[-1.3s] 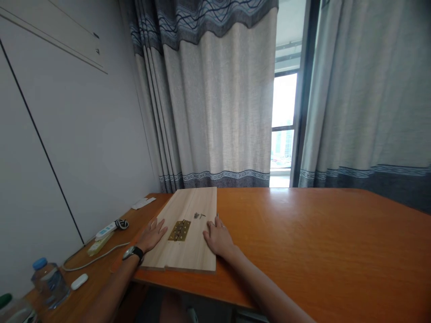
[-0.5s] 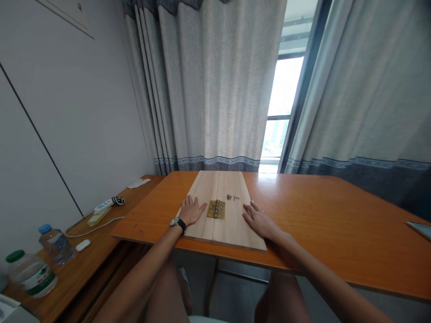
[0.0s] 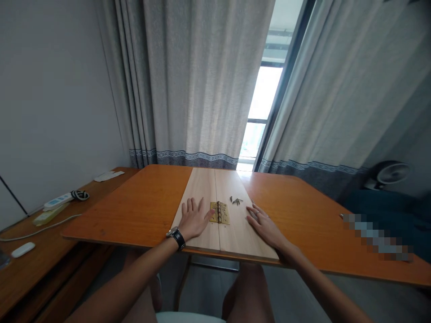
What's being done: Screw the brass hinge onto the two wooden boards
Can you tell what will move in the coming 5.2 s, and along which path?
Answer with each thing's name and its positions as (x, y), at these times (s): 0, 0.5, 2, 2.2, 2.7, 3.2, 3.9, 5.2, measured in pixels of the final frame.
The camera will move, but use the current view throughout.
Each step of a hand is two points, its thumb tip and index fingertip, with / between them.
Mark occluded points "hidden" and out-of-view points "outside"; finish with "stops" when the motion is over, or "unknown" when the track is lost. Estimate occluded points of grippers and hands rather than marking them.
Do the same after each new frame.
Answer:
brass hinge: (220, 213) (220, 213) (220, 215) (220, 214) (221, 190) (222, 190) (226, 191) (223, 194)
left hand: (213, 212)/(202, 200) (214, 198)/(219, 199) (215, 192)/(218, 193) (219, 191)/(217, 201) (222, 193)/(223, 193) (222, 192)/(224, 191) (223, 199)/(228, 184) (223, 193)/(221, 191)
right hand: (248, 216)/(247, 209) (244, 193)/(241, 193) (219, 228)/(212, 205) (221, 231)/(211, 200) (220, 198)/(230, 174) (226, 193)/(227, 195) (225, 197)/(225, 196) (223, 189)/(223, 191)

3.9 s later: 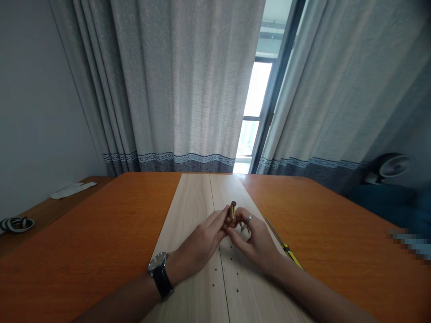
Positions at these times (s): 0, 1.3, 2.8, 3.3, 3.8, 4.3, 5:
brass hinge: (230, 216) (227, 224) (225, 225) (224, 218) stops
left hand: (228, 234)/(233, 206) (227, 225)/(223, 217) (227, 231)/(230, 220) (227, 236)/(226, 214) (228, 239)/(228, 214) (228, 233)/(228, 203) (227, 238)/(222, 195)
right hand: (230, 229)/(231, 227) (227, 217)/(226, 217) (225, 221)/(230, 220) (224, 221)/(228, 215) (224, 228)/(225, 205) (223, 234)/(223, 203) (224, 232)/(218, 206)

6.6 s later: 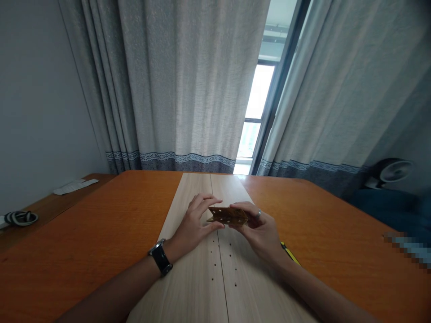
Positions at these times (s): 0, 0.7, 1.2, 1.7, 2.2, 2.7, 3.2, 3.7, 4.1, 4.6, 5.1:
brass hinge: (228, 216) (225, 214) (221, 234) (218, 241) (218, 250) (222, 257) (226, 263) (229, 272) (227, 267) (225, 266) (224, 265)
left hand: (225, 226)/(223, 203) (221, 210)/(220, 218) (213, 225)/(207, 231) (218, 227)/(216, 221) (216, 234)/(210, 231) (206, 247)/(210, 241) (209, 259)/(216, 238) (209, 260)/(213, 243) (211, 259)/(216, 237) (211, 258)/(213, 242) (210, 257)/(212, 240)
right hand: (230, 222)/(230, 210) (225, 224)/(229, 211) (223, 218)/(228, 228) (222, 224)/(233, 236) (222, 232)/(221, 233) (232, 290)/(213, 230) (237, 299)/(217, 235) (242, 309)/(218, 242) (239, 305)/(219, 250) (233, 303)/(218, 252) (233, 301)/(217, 250)

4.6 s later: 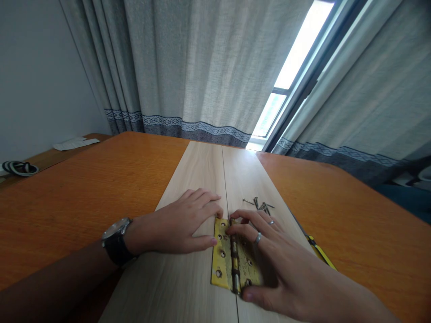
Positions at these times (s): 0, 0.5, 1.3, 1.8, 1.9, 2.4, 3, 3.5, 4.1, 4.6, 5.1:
right hand: (243, 304)/(227, 237) (243, 301)/(225, 234) (245, 301)/(225, 234) (245, 296)/(225, 231) (244, 298)/(225, 231) (245, 298)/(226, 233) (245, 296)/(226, 232) (243, 301)/(226, 234) (244, 301)/(225, 232) (251, 248)/(240, 208) (271, 205)/(260, 203)

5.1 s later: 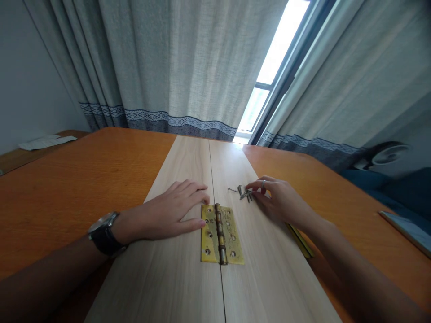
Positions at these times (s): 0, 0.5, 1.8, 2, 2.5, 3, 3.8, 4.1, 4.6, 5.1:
yellow and black screwdriver: (296, 234) (296, 234) (296, 234) (296, 234) (296, 234) (296, 234) (305, 222) (297, 212) (289, 205) (319, 159)
small metal screw: (249, 192) (248, 191) (211, 202) (210, 206) stops
left hand: (207, 224)/(209, 210) (205, 196)/(209, 193) (212, 200)/(213, 202) (210, 203)/(211, 205) (211, 206)/(211, 209) (211, 207)/(211, 211) stops
right hand: (253, 191)/(244, 191) (249, 190)/(247, 189) (257, 185)/(256, 187) (265, 186)/(271, 192) (263, 198)/(269, 200) (270, 208)/(272, 203) (278, 203)/(274, 202) (286, 196)/(276, 198) (281, 193)/(277, 194) (295, 164)/(294, 169)

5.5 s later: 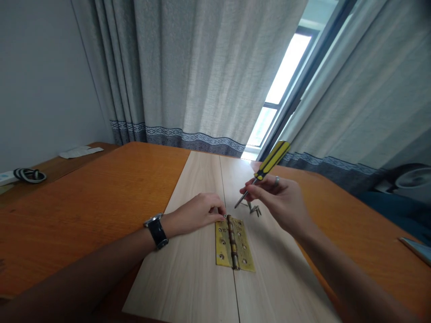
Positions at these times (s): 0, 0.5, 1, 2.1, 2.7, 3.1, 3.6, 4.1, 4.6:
yellow and black screwdriver: (262, 174) (250, 187) (250, 189) (238, 188) (238, 188) (237, 186) (243, 188) (249, 186) (249, 187)
left hand: (225, 220)/(224, 221) (224, 219)/(225, 221) (224, 219)/(224, 221) (228, 215)/(229, 217) (229, 213)/(232, 220) (228, 211)/(231, 219) stops
right hand: (244, 187)/(247, 190) (234, 201)/(237, 205) (233, 202)/(236, 204) (223, 202)/(230, 205) (247, 152)/(239, 133) (255, 162)/(240, 156) (241, 162)/(243, 162) (250, 166)/(239, 166) (251, 164)/(233, 166)

